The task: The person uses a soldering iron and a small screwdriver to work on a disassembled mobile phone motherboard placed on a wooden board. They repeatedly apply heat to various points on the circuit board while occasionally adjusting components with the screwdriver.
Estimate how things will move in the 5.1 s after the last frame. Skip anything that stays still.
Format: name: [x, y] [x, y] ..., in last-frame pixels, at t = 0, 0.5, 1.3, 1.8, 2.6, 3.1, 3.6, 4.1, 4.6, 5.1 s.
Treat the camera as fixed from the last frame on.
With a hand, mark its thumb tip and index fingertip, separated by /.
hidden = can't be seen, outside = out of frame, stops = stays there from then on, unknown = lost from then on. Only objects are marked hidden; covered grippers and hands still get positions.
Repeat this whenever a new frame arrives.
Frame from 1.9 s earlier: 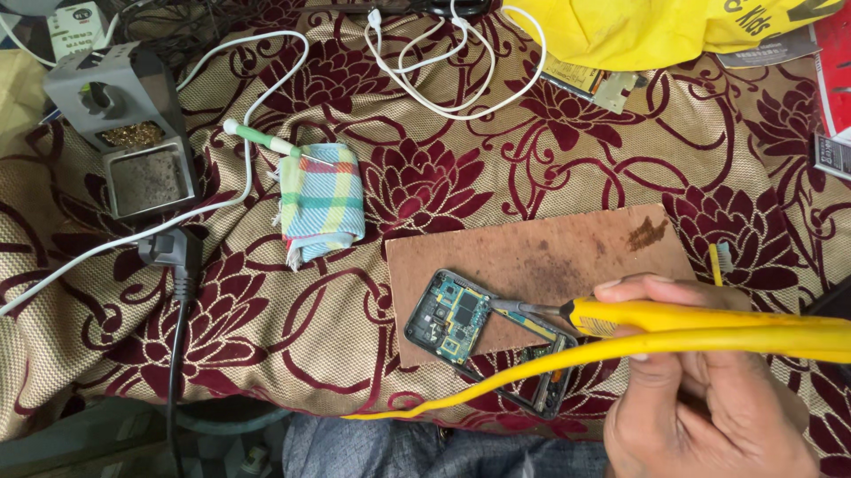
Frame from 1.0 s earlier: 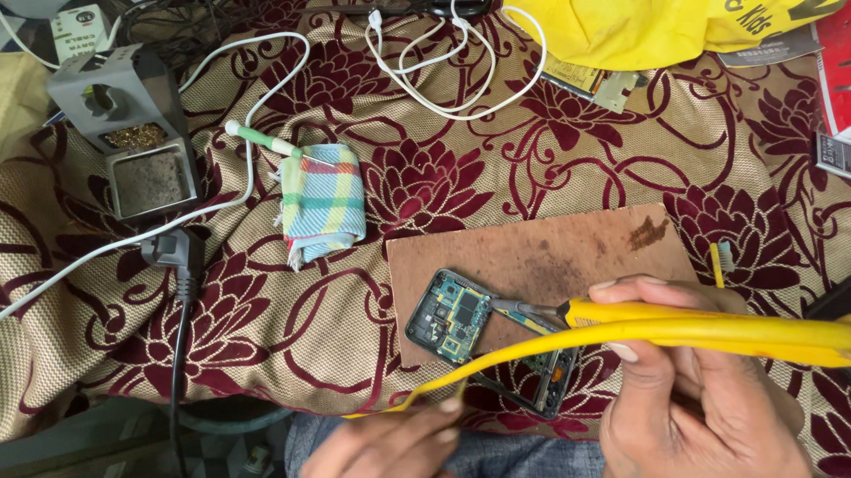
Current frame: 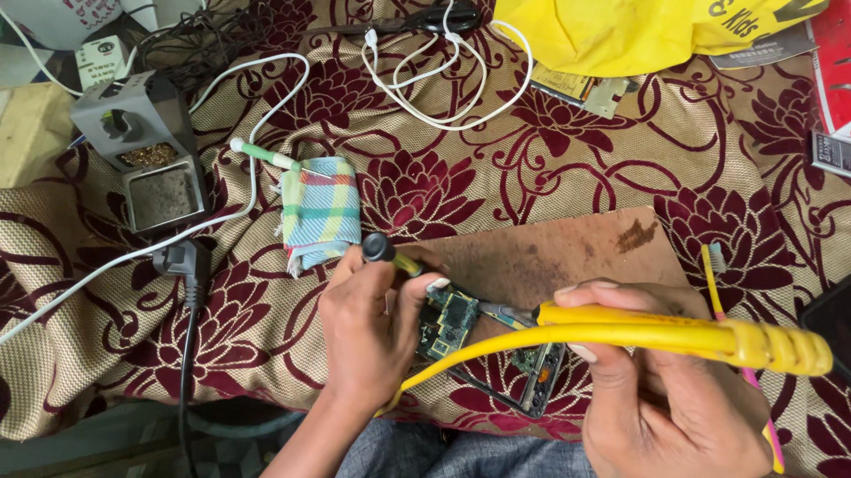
yellow soldering iron: [632, 325] [622, 328] [607, 344] [617, 344] [617, 345] [614, 347] [678, 317] [699, 303] [718, 302] [709, 308]
black and lime-green screwdriver: [406, 264] [402, 273] [365, 305] [362, 300] [368, 300] [385, 285] [392, 291] [394, 294] [397, 294] [401, 295]
disassembled phone frame with motherboard: [484, 347] [482, 345] [485, 333] stops
left hand: [435, 275]/[398, 292] [431, 279]/[410, 269] [386, 300]/[383, 288] [383, 297]/[380, 287] [390, 295]/[390, 294] [409, 288]/[401, 283] [416, 289]/[397, 258] [416, 291]/[394, 252] [418, 294]/[398, 262] [422, 295]/[405, 269]
right hand: [598, 319]/[598, 295] [601, 331]/[590, 310] [553, 348]/[561, 316] [575, 339]/[576, 308] [587, 350]/[583, 301] [580, 360]/[577, 303] [646, 328]/[666, 281] [657, 301]/[677, 279] [688, 278]/[706, 256] [674, 300]/[689, 280]

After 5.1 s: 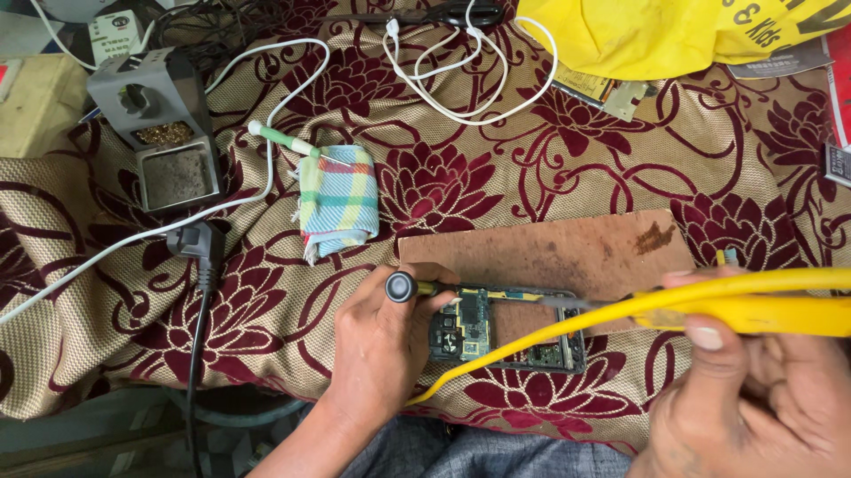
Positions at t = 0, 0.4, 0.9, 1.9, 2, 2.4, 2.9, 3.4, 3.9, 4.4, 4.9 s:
yellow soldering iron: [745, 313] [700, 320] [702, 319] [712, 263] [709, 263] [707, 267] [697, 277] [685, 272] [704, 277] [701, 276] [689, 275]
right hand: [708, 304]/[723, 285] [648, 302]/[664, 286] [653, 306]/[673, 277] [703, 267]/[718, 245] [698, 267]/[715, 242] [688, 264]/[710, 246] [672, 278]/[684, 245] [654, 271]/[677, 245] [688, 263]/[709, 246] [676, 268]/[704, 248] [664, 268]/[688, 241]

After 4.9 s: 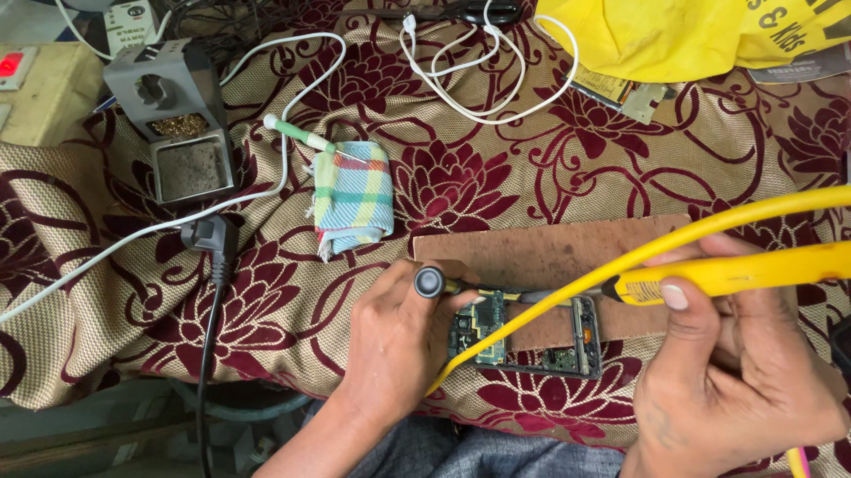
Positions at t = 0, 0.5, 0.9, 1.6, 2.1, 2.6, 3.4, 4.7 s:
yellow soldering iron: [713, 278] [709, 307] [707, 312] [705, 310] [712, 305] [709, 311] [698, 314] [770, 304]
black and lime-green screwdriver: [449, 285] [450, 290] [462, 301] [437, 281] [423, 273] [444, 282] [461, 294] [473, 301]
disassembled phone frame with motherboard: [520, 333] [523, 331] [523, 332] [524, 333] [516, 314] stops
left hand: [469, 291]/[454, 259] [471, 311]/[462, 304] [481, 328]/[472, 315] [456, 290]/[453, 277] [447, 276]/[445, 263] [468, 304]/[462, 294] [478, 317]/[462, 298] [487, 325]/[470, 297]
right hand: [687, 270]/[713, 244] [664, 298]/[700, 265] [665, 306]/[694, 265] [637, 334]/[648, 249] [664, 293]/[705, 254] [661, 310]/[693, 270] [663, 308]/[683, 268] [751, 303]/[776, 286]

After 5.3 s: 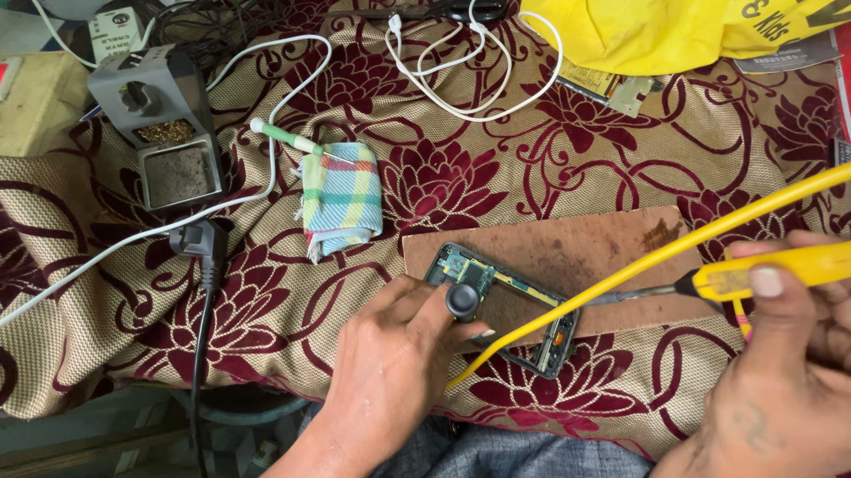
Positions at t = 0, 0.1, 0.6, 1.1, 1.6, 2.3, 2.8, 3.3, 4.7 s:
yellow soldering iron: [765, 272] [769, 268] [763, 313] [734, 297] [817, 240] [796, 256] [800, 255] [796, 251] [664, 293]
right hand: [756, 267]/[781, 252] [769, 260]/[796, 239] [756, 300]/[761, 294] [699, 303]/[720, 279] [843, 276]/[830, 256] [824, 270]/[811, 257] [843, 268]/[826, 247] [844, 275]/[818, 245] [625, 271]/[636, 254]

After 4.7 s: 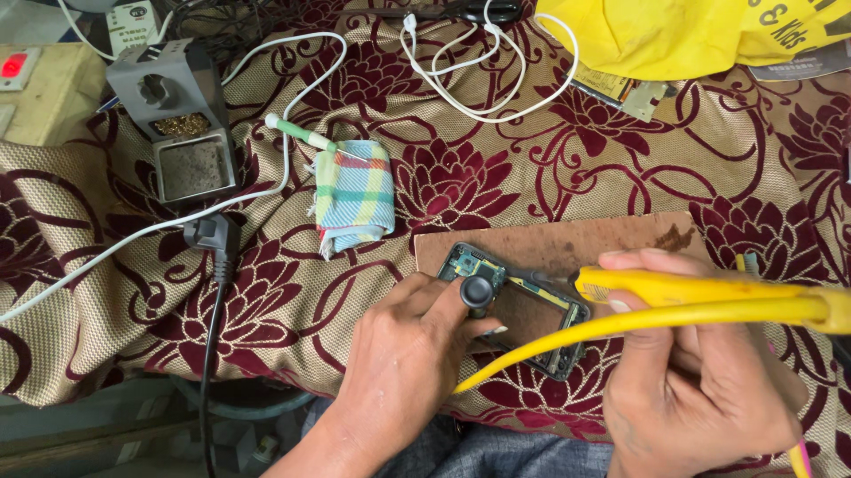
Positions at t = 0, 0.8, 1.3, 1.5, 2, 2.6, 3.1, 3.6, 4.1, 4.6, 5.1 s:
yellow soldering iron: [678, 292] [697, 198] [723, 317] [754, 348] [743, 398] [683, 433] [670, 405] [646, 397] [643, 389] [676, 393] [683, 394]
black and lime-green screwdriver: [477, 301] [483, 294] [473, 294] [474, 296] [467, 300] [467, 296] [471, 299] [461, 299] [450, 296] [419, 268] [433, 287]
left hand: [490, 327]/[472, 298] [483, 324]/[468, 303] [489, 323]/[463, 303] [486, 321]/[461, 303] [480, 323]/[465, 305] [484, 317]/[468, 297] [485, 320]/[468, 296] [469, 316]/[463, 305] [472, 317]/[471, 300] [432, 279]/[421, 264] [451, 297]/[441, 282]
right hand: [640, 270]/[651, 253] [633, 213]/[663, 182] [673, 301]/[698, 272] [702, 334]/[724, 315] [690, 385]/[732, 350] [649, 407]/[660, 386] [627, 368]/[636, 348] [599, 373]/[621, 349] [602, 360]/[599, 337] [640, 372]/[648, 346] [645, 374]/[654, 351]

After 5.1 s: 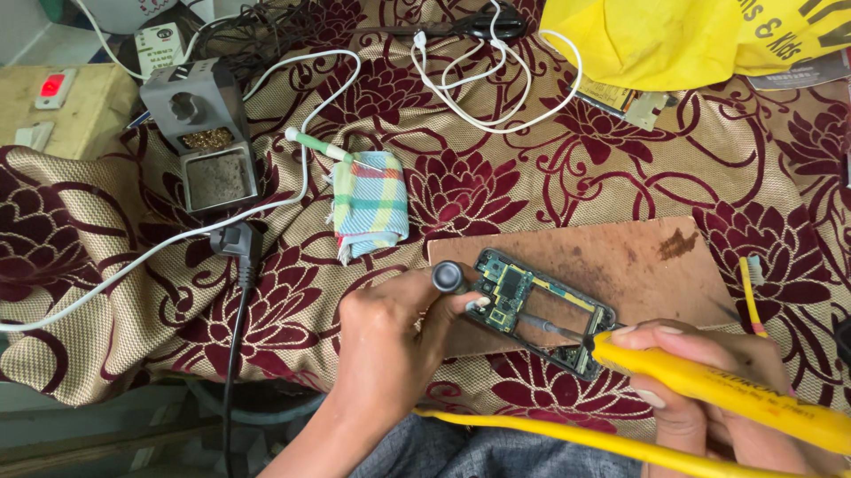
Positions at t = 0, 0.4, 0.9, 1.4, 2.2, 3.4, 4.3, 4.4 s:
yellow soldering iron: [691, 380] [700, 379] [707, 394] [698, 382] [695, 379] [681, 396] [686, 375] [694, 337]
disassembled phone frame with motherboard: [536, 313] [526, 304] [516, 295] stops
left hand: [469, 294]/[460, 280] [465, 302]/[447, 294] [464, 290]/[451, 281] [463, 287]/[457, 273] [457, 292]/[447, 277] [450, 291]/[442, 280] stops
right hand: [655, 362]/[662, 340] [648, 362]/[662, 336] [678, 380]/[700, 350] [646, 371]/[676, 353] [660, 352]/[665, 326] [630, 375]/[648, 347] [640, 350]/[659, 320] [662, 353]/[675, 309]

